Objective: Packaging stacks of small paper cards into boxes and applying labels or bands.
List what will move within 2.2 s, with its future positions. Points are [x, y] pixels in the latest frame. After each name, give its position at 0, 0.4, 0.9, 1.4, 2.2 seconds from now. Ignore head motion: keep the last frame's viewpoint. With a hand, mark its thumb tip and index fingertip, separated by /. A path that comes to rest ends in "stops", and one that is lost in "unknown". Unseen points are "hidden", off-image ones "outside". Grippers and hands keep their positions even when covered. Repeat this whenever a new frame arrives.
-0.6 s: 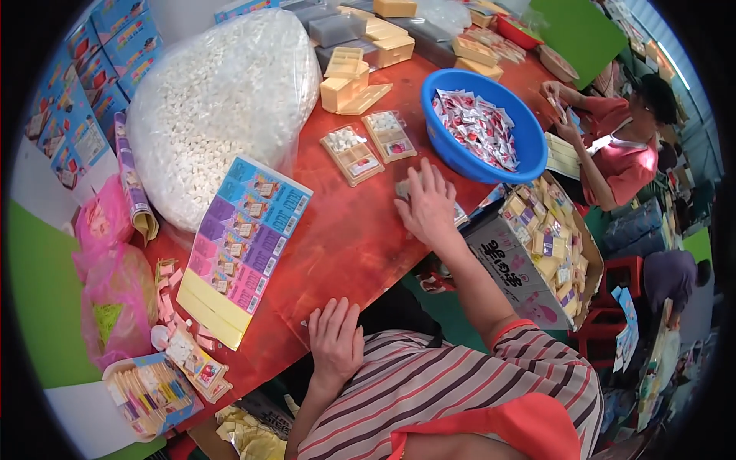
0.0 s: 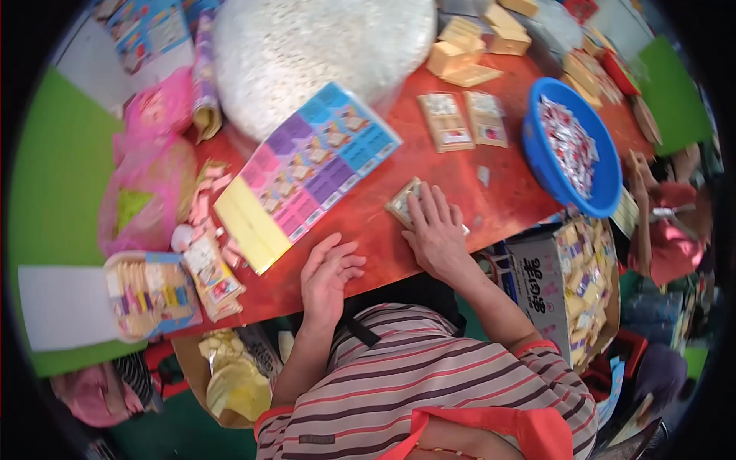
small clear-lidded candy box: [423, 210] [409, 216] stops
left hand: [333, 256]/[340, 237] [309, 260]/[319, 239] [283, 244]/[302, 231] [297, 241]/[302, 227] [303, 238]/[313, 229]
right hand: [411, 233]/[416, 195] [342, 212]/[323, 187] [343, 213]/[324, 198] [317, 240]/[315, 230] [322, 226]/[321, 222]

